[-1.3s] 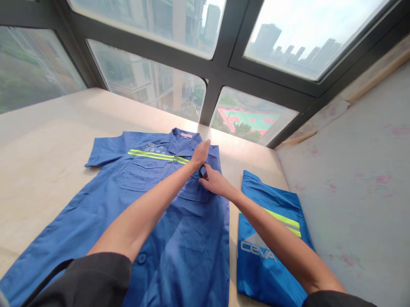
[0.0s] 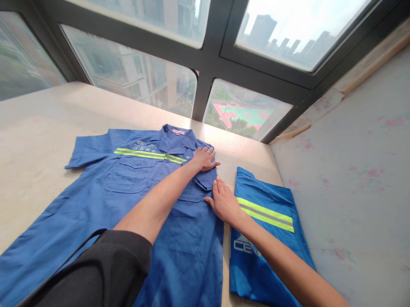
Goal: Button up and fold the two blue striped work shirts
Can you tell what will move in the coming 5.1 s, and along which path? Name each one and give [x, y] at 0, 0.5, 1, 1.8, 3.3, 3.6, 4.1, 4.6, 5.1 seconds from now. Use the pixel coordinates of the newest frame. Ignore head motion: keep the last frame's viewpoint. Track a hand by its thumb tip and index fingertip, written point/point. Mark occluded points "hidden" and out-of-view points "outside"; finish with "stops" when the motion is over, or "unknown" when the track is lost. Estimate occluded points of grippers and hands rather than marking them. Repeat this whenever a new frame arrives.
purplish-blue striped work shirt: [147, 209] [156, 218] [154, 219] [144, 220] [156, 216] [159, 216] [164, 214] [163, 217] [155, 219]
left hand: [219, 163]/[216, 154] [191, 157]/[192, 149] [90, 153]/[76, 153] [124, 155]/[126, 155] [140, 169]/[132, 154] [140, 169]/[131, 153] [141, 163]/[135, 150] [125, 161]/[112, 152] [180, 224]/[181, 210]
right hand: [206, 198]/[213, 181] [210, 197]/[217, 182] [124, 177]/[125, 164] [139, 149]/[138, 151] [145, 172]/[145, 156] [177, 182]/[183, 162] [187, 173]/[191, 160] [189, 174]/[192, 163] [179, 231]/[178, 211]

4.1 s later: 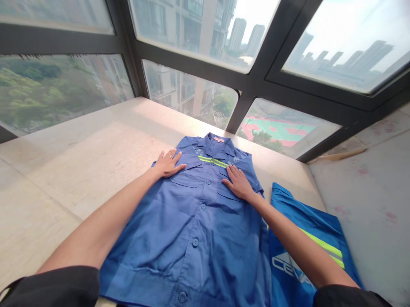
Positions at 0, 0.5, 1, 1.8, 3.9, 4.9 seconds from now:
purplish-blue striped work shirt: [200, 213] [200, 216] [198, 216] [202, 220] [194, 286] [202, 195]
left hand: [186, 165]/[181, 153] [176, 161]/[166, 153] [222, 225]/[220, 213] [162, 288]/[190, 264] unknown
right hand: [223, 180]/[226, 168] [226, 181]/[228, 171] [218, 232]/[216, 213] [218, 292]/[211, 253] outside [243, 160]/[242, 159]

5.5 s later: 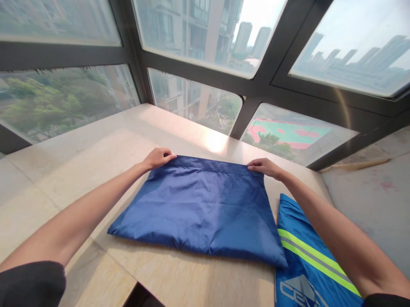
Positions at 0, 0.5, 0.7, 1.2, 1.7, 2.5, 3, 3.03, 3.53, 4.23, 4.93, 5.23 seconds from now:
purplish-blue striped work shirt: [204, 205] [206, 205] [204, 205] [201, 203] [204, 200] [204, 201] [202, 201] [201, 200] [198, 200] [195, 210] [209, 221] [195, 231]
left hand: [176, 156]/[173, 159] [202, 171]/[197, 161] [209, 177]/[200, 163] [209, 177]/[202, 163] [194, 177]/[192, 168] [175, 208]/[167, 192] [141, 206]/[141, 193] [139, 205]/[139, 193] [114, 242]/[113, 237] [151, 209]/[154, 198] [166, 251]/[177, 226] [127, 241]/[120, 216]
right hand: [246, 169]/[244, 168] [240, 167]/[238, 167] [232, 173]/[232, 164] [216, 189]/[219, 176] unknown

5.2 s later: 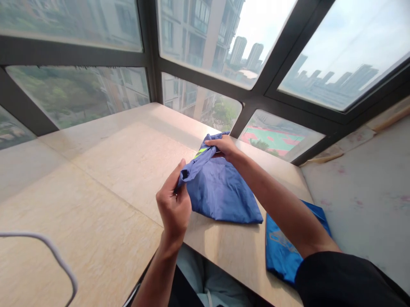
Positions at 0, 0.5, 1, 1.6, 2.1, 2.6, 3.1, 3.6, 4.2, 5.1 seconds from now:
purplish-blue striped work shirt: [218, 183] [223, 182] [222, 185] [228, 187] [224, 189] [223, 192] [221, 197] [221, 198] [223, 198] [226, 202]
left hand: [187, 176]/[185, 161] [242, 207]/[257, 201] [241, 220]/[254, 216] [223, 210]/[225, 188] [191, 205]/[201, 190] [194, 187]/[197, 191] [218, 160]/[211, 160] [219, 158]/[214, 160] [216, 156]/[211, 161] [211, 192]/[200, 203]
right hand: [205, 143]/[208, 144] [235, 162]/[236, 160] [241, 171]/[240, 169] [229, 170]/[233, 161] [226, 173]/[231, 166] [226, 177]/[230, 169] [230, 178]/[232, 172] [237, 178]/[236, 173] [242, 179]/[240, 175] [241, 181]/[238, 176]

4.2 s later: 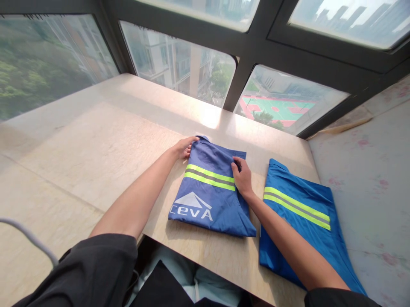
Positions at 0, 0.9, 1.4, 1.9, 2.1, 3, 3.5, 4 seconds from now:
purplish-blue striped work shirt: [211, 188] [214, 193] [214, 196] stops
left hand: [202, 138]/[196, 145] [193, 186]/[181, 198] [188, 201]/[182, 201] [190, 148]/[195, 140] [192, 147]/[197, 140] [202, 143]/[197, 146] [200, 143]/[195, 143] [196, 146]/[193, 154]
right hand: [234, 164]/[233, 158] [232, 166]/[230, 160] [206, 152]/[203, 140] [206, 151]/[205, 146] [207, 153]/[207, 148] stops

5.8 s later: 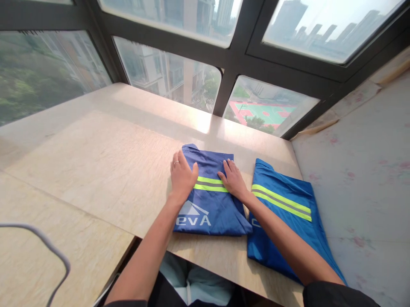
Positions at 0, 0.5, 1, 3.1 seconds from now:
purplish-blue striped work shirt: [209, 192] [209, 191] [207, 189] [200, 192]
left hand: [196, 165]/[186, 153] [201, 186]/[191, 170] [196, 182]/[186, 170] [173, 215]/[175, 209]
right hand: [218, 172]/[223, 161] [218, 174]/[222, 163] [218, 174]/[222, 163] [244, 196]/[226, 204]

